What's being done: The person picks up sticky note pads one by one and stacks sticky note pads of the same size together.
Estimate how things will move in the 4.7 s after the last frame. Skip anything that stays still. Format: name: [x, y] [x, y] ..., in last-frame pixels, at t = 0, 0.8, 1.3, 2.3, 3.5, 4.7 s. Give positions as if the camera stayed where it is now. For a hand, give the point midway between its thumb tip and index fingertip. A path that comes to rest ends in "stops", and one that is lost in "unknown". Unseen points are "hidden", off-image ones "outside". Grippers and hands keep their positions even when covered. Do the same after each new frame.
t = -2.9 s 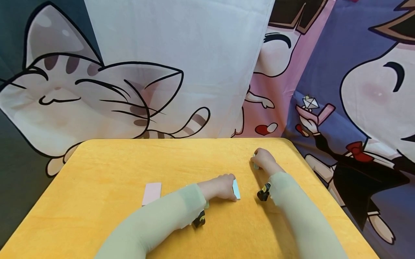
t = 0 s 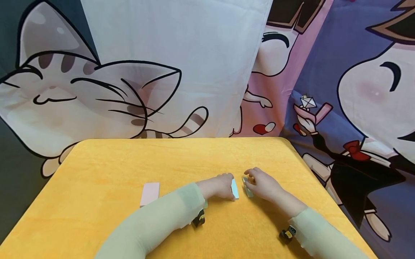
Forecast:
right hand: [245, 180] [246, 195] [248, 195] [248, 196] [245, 183] [247, 184]

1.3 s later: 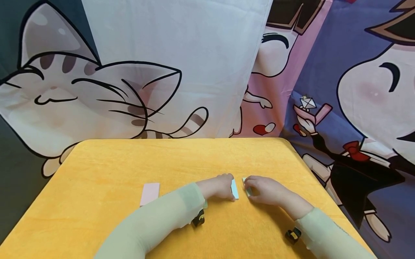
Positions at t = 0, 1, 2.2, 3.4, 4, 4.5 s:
right hand: [247, 195] [248, 196] [245, 183] [247, 184] [248, 182] [243, 177]

